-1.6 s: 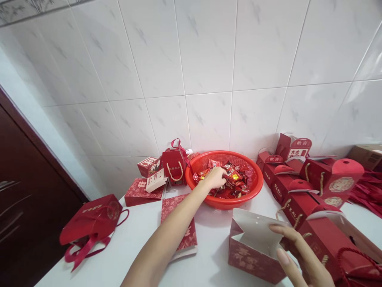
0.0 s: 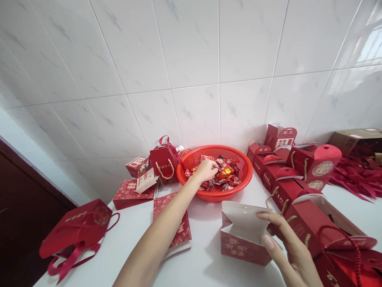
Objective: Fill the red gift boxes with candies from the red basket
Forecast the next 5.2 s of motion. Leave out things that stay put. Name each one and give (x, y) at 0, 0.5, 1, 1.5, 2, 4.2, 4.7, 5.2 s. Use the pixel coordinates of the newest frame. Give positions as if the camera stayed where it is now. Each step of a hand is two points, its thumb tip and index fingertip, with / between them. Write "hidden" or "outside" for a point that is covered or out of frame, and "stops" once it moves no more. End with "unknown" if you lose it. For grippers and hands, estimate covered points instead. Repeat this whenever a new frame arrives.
handful of red wrapped candies: hidden hidden hidden (222, 171) (220, 169) (213, 164) (234, 192) (244, 220)
left hand: (215, 170)/(219, 171) (221, 190)/(222, 183) (220, 170)/(218, 174) (221, 166)/(218, 171) (218, 164)/(216, 169) (212, 156)/(210, 164) (234, 176)/(231, 186) (260, 194)/(259, 204)

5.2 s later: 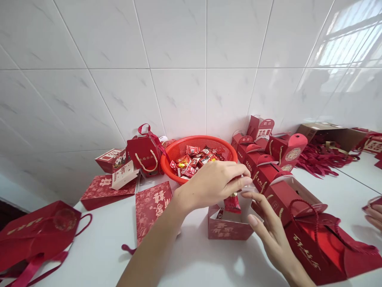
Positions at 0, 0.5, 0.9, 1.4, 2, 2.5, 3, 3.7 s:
handful of red wrapped candies: (232, 204) (229, 218) stops
left hand: (249, 179)/(247, 188) (214, 160)/(218, 161) (202, 181)/(208, 185) (201, 181)/(203, 184) (214, 159)/(211, 164) (213, 162)/(210, 165) (207, 162)/(207, 160) (234, 182)/(233, 175)

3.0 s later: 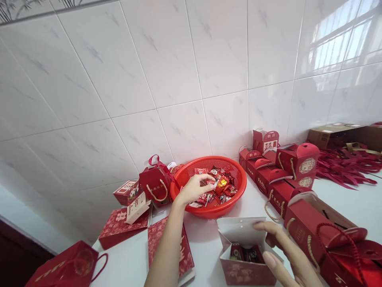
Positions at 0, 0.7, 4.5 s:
red floral paper gift box: (246, 254) (248, 253) outside
left hand: (215, 186)/(215, 183) (239, 211)/(238, 203) outside
right hand: (266, 249)/(255, 228) (266, 249)/(255, 230) (281, 273)/(272, 269)

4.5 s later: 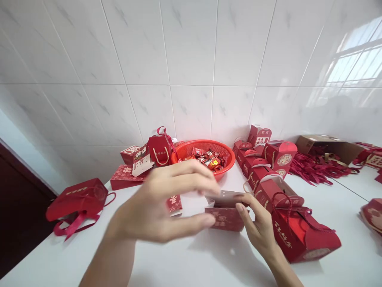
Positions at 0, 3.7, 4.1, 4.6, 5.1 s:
red gift box with ribbon and red cord handles: (78, 202) (202, 212) (209, 208) stops
right hand: (239, 204)/(235, 203) (208, 209)/(197, 207) (208, 219)/(211, 183) (219, 191)/(218, 181) (218, 189)/(221, 181)

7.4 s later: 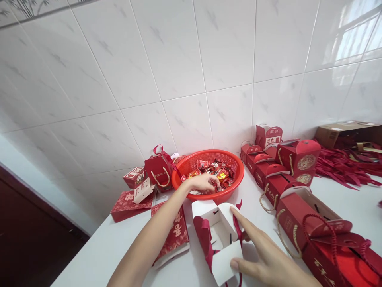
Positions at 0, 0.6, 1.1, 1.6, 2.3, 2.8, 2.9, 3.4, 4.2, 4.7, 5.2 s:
handful of red and white wrapped candies: hidden hidden hidden hidden (202, 179) (205, 170) (206, 170) (205, 178) (220, 245) stops
left hand: (212, 192)/(217, 189) (213, 186)/(212, 183) (221, 197)/(230, 191) (218, 194)/(227, 195) (212, 177)/(207, 176) (211, 165)/(209, 170) (211, 165)/(209, 170) (213, 176)/(198, 178) (214, 219)/(210, 217) (228, 188)/(233, 181) (226, 189)/(225, 180)
right hand: (232, 260)/(231, 208) (233, 260)/(230, 208) (231, 260)/(230, 209) (231, 262)/(229, 208) (233, 263)/(230, 211) (234, 264)/(230, 210) (234, 264)/(229, 210) (232, 264)/(229, 210) (231, 263)/(229, 211) (234, 265)/(228, 209) (236, 272)/(224, 212)

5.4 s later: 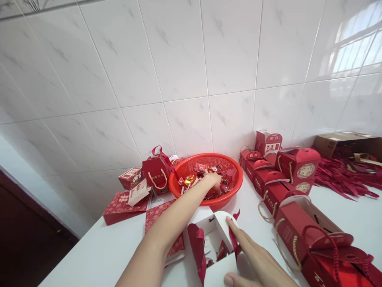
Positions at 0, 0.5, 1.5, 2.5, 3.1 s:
red gift box with ribbon and red cord handles: (213, 248) (213, 246) (214, 255) (217, 255) (220, 258)
small bunch of red wrapped candies: (215, 188) (212, 178) (217, 227) (220, 257) hidden
left hand: (219, 197)/(220, 188) (216, 173)/(216, 172) (213, 243)/(225, 222) (205, 237)/(204, 246) (202, 258)/(200, 230)
right hand: (231, 282)/(223, 218) (233, 279)/(226, 218) (229, 275)/(226, 217) (233, 254)/(225, 225) (233, 242)/(235, 210)

